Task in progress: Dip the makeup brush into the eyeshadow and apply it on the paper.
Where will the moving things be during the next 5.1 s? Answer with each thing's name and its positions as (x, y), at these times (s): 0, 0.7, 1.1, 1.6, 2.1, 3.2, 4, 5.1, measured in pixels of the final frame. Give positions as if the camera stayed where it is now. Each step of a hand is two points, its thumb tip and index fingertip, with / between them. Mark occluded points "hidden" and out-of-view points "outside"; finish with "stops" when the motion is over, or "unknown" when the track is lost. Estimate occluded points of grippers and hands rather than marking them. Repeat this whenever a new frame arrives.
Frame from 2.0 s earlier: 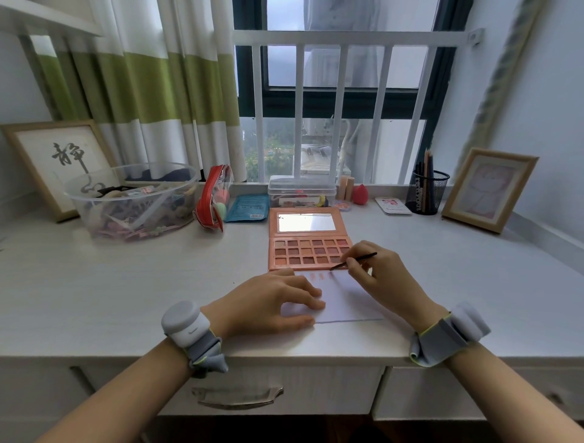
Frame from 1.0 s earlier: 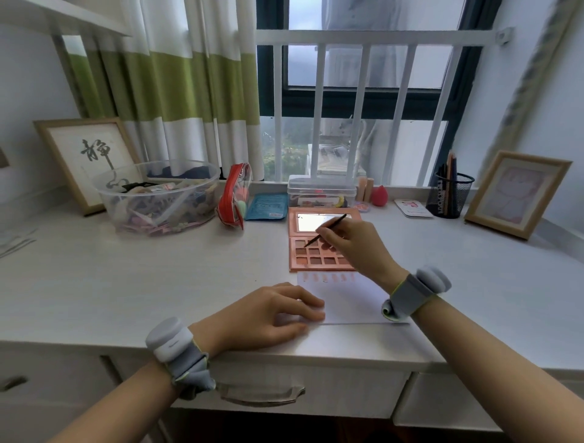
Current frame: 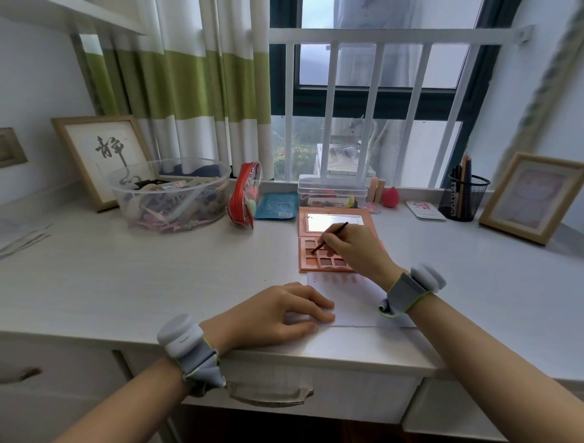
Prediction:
thin black makeup brush: (330, 237) (342, 261) (341, 271) (343, 272) (343, 278) (341, 238) (353, 249) (357, 274)
right hand: (325, 231)/(321, 238) (337, 254)/(331, 264) (335, 266)/(329, 275) (337, 265)/(331, 277) (335, 280)/(328, 281) (336, 233)/(332, 240) (347, 241)/(340, 251) (350, 265)/(342, 278)

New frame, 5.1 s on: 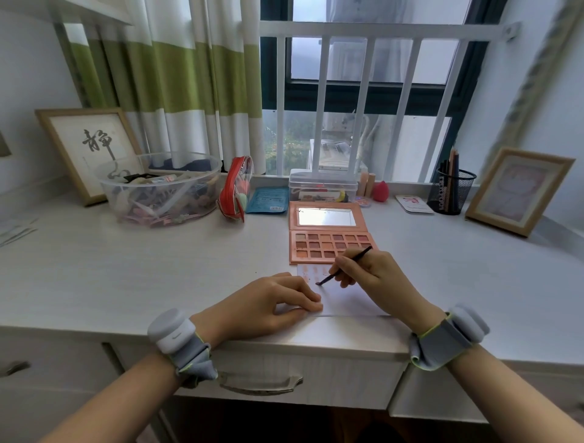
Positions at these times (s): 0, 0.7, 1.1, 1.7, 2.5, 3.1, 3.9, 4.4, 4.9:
thin black makeup brush: (345, 265) (345, 268) (346, 269) (346, 231) (347, 230) (349, 234) (354, 265) (355, 264) (367, 227)
left hand: (312, 309)/(325, 305) (311, 308)/(324, 305) (312, 309)/(325, 305) (309, 308)/(325, 303) (308, 308)/(324, 303) (309, 309)/(325, 302) (308, 309)/(325, 303) (308, 308)/(325, 303) (325, 314)/(337, 303)
right hand: (338, 256)/(331, 269) (339, 264)/(333, 270) (340, 263)/(333, 271) (343, 229)/(337, 230) (344, 226)/(338, 229) (344, 228)/(338, 235) (347, 260)/(340, 270) (349, 258)/(340, 270) (362, 223)/(355, 228)

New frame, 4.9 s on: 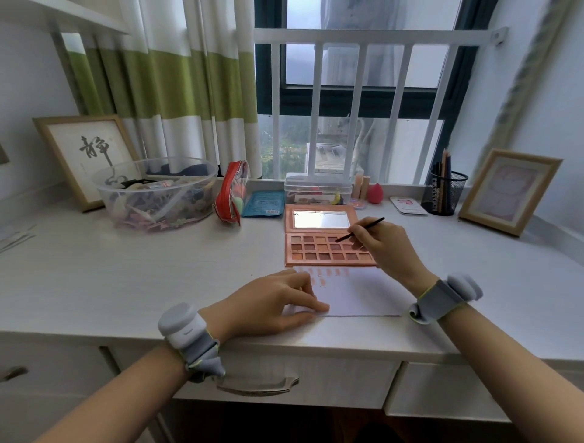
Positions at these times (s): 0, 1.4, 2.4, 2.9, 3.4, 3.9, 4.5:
thin black makeup brush: (360, 229) (363, 247) (361, 266) (362, 274) (366, 248) (369, 235) (371, 236)
right hand: (355, 225)/(349, 230) (357, 243)/(350, 249) (355, 261)/(348, 269) (353, 275)/(346, 278) (362, 246)/(353, 248) (365, 229)/(358, 234) (368, 230)/(359, 238)

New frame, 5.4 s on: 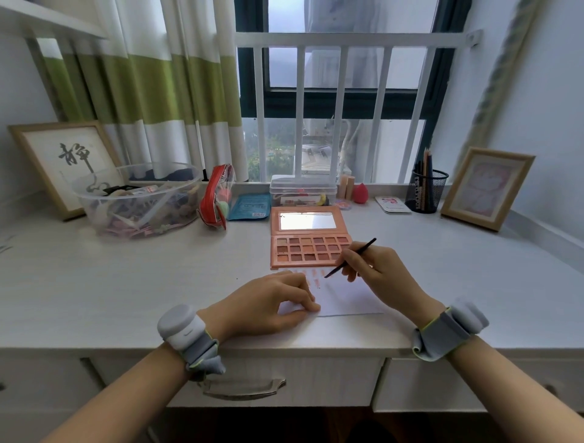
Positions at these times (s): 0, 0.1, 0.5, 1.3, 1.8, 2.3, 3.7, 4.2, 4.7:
thin black makeup brush: (350, 258) (348, 260) (349, 260) (354, 272) (361, 247) (365, 236) (364, 257) (358, 264) (359, 263)
right hand: (345, 251)/(337, 264) (343, 254)/(337, 266) (344, 253)/(337, 266) (348, 268)/(340, 278) (357, 240)/(350, 248) (364, 229)/(355, 241) (359, 247)/(350, 261) (350, 256)/(345, 271) (353, 252)/(348, 272)

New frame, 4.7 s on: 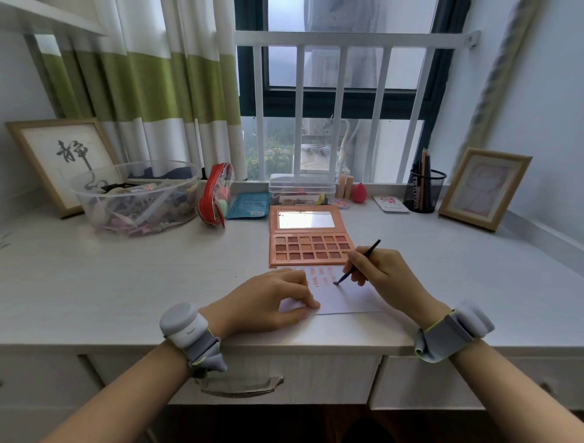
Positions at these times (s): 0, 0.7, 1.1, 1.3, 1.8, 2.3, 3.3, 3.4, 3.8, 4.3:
thin black makeup brush: (358, 262) (359, 264) (354, 253) (330, 242) (300, 243) (299, 240) (309, 268) (308, 270) (309, 268) (311, 274)
left hand: (314, 308)/(318, 306) (315, 308)/(320, 304) (310, 308)/(319, 303) (295, 309)/(307, 303) (279, 310)/(291, 308) (278, 310)/(291, 308) (278, 309)/(290, 312) stops
right hand: (352, 251)/(346, 271) (354, 257)/(347, 268) (348, 244)/(340, 255) (324, 237)/(316, 242) (295, 239)/(289, 243) (295, 236)/(288, 243) (300, 264)/(295, 270) (298, 267)/(294, 274) (301, 265)/(295, 274) (304, 276)/(295, 276)

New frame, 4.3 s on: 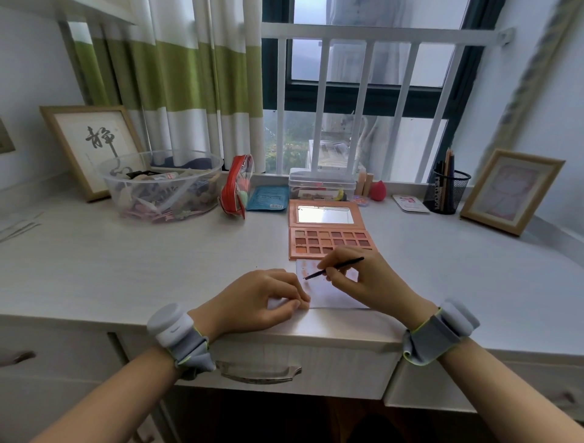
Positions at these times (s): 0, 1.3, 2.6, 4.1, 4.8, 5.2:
thin black makeup brush: (334, 268) (335, 237) (342, 267) (353, 240) (353, 233) (348, 234)
left hand: (301, 300)/(311, 305) (303, 297)/(311, 303) (303, 297)/(311, 305) (310, 298)/(317, 304) (319, 296)/(312, 305) (319, 296)/(310, 306)
right hand: (326, 269)/(318, 269) (329, 229)/(325, 239) (332, 258)/(327, 274) (347, 234)/(337, 240) (347, 227)/(341, 231) (341, 228)/(336, 237)

